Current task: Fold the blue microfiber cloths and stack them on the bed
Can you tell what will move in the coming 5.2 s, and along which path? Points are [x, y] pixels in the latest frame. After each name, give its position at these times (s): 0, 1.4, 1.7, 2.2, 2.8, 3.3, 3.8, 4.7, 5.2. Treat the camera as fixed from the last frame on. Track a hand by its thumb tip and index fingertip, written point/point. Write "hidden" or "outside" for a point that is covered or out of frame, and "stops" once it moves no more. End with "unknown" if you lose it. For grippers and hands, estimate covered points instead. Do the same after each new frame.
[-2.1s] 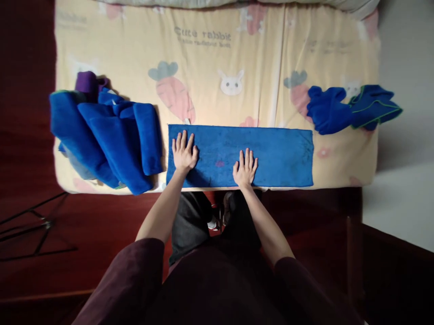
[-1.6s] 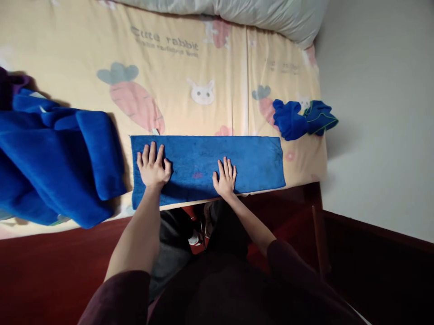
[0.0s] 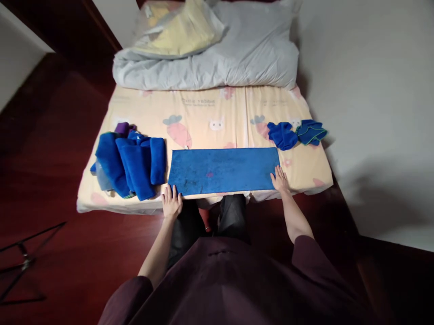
left hand: [180, 195]/[174, 186] [201, 226]/[204, 224] [203, 226]/[206, 224] [224, 177]/[228, 175] [230, 156]/[234, 152] [231, 151]/[232, 148] [231, 150]/[232, 149] [231, 147]/[232, 145] [230, 146]/[232, 144]
right hand: [273, 174]/[275, 167] [232, 192]/[231, 192] [231, 191]/[228, 189] [233, 193]/[228, 190] [233, 192]/[229, 190] [232, 192]/[229, 189] [233, 192]/[230, 190] [232, 193]/[229, 192] [231, 195]/[229, 194]

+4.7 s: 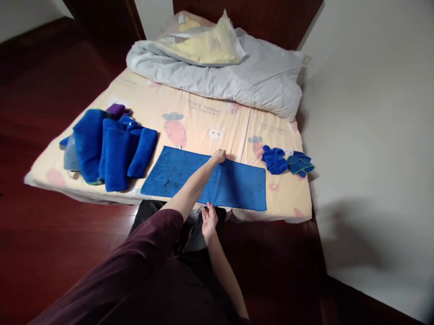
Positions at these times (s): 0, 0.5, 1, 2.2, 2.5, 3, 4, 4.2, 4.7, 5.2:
blue microfiber cloth: [214, 181] [213, 182] [216, 181] [262, 162] [252, 179] [219, 184] [199, 167] [199, 169] [199, 175] [197, 180]
left hand: [223, 159]/[225, 157] [223, 157]/[225, 155] [222, 150]/[226, 148] [234, 69]/[228, 58] [217, 87]/[207, 74] [163, 119]/[159, 113] [166, 185]/[167, 181] [169, 190]/[168, 185] [166, 195]/[164, 192] [168, 194]/[164, 193]
right hand: [212, 206]/[210, 204] [211, 207]/[209, 205] [217, 206]/[214, 208] [340, 168]/[344, 159] [337, 177]/[337, 171] [293, 166]/[300, 165] [217, 193]/[221, 194] [216, 198]/[220, 199] [216, 203]/[223, 205] [214, 202]/[222, 205]

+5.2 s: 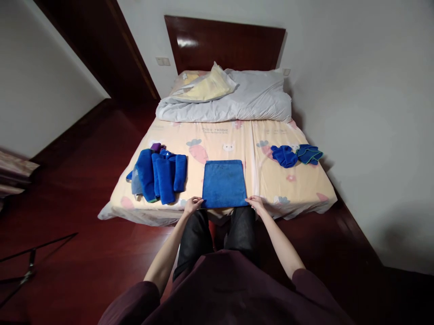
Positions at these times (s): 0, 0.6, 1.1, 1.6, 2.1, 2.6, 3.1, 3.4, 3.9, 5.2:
left hand: [205, 200]/[201, 200] [206, 173]/[205, 174] [207, 164]/[208, 165] [208, 160]/[207, 161] [207, 164]/[208, 163] [212, 159]/[210, 155] [218, 164]/[214, 158] [221, 185]/[219, 178] [202, 208]/[202, 197] unknown
right hand: [243, 198]/[250, 200] [239, 174]/[245, 175] [237, 163]/[240, 165] [237, 160]/[240, 161] [237, 162]/[238, 162] [233, 160]/[234, 155] [229, 164]/[232, 157] [228, 185]/[228, 178] [247, 201]/[246, 195] [244, 200]/[245, 202]

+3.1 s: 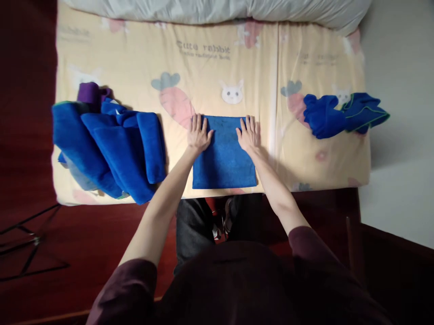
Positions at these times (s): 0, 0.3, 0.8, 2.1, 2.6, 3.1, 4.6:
blue microfiber cloth: [224, 152] [224, 152] [224, 152] [224, 157] [224, 156] [224, 153] [222, 160]
left hand: [216, 132]/[209, 119] [222, 170]/[219, 156] [197, 201]/[196, 185] unknown
right hand: [235, 131]/[238, 118] [233, 169]/[232, 157] [258, 191]/[258, 180] [254, 188]/[255, 189] [251, 190]/[253, 182] [250, 179]/[254, 177] [249, 181]/[250, 183]

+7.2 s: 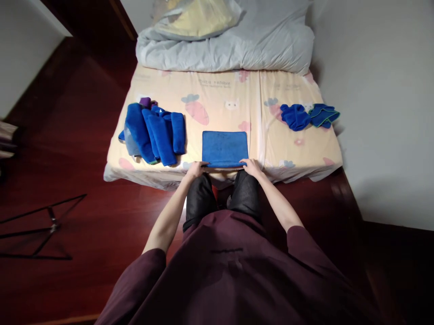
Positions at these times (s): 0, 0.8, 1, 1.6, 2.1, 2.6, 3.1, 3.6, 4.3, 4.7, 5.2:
left hand: [204, 168]/[210, 165] [204, 161]/[204, 164] [204, 162]/[204, 163] [204, 161]/[202, 165] [205, 163]/[202, 165] [204, 163]/[202, 162] [202, 161]/[201, 161] [203, 162]/[203, 157] [208, 166]/[214, 158] [204, 169]/[212, 164] [201, 165]/[202, 162]

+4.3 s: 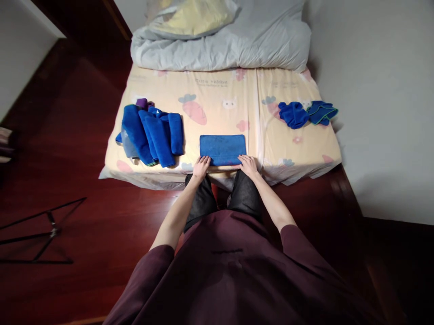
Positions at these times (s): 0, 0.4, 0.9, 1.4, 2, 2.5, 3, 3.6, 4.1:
left hand: [207, 165]/[213, 158] [203, 169]/[211, 163] [200, 165]/[201, 162] [201, 165]/[200, 163] [201, 161]/[199, 165] [200, 161]/[197, 161] [199, 160]/[196, 162] [205, 164]/[206, 158] [209, 166]/[216, 155]
right hand: [241, 164]/[236, 157] [245, 165]/[238, 162] [244, 162]/[243, 159] [244, 161]/[246, 161] [244, 159]/[248, 163] [245, 158]/[247, 158] unknown

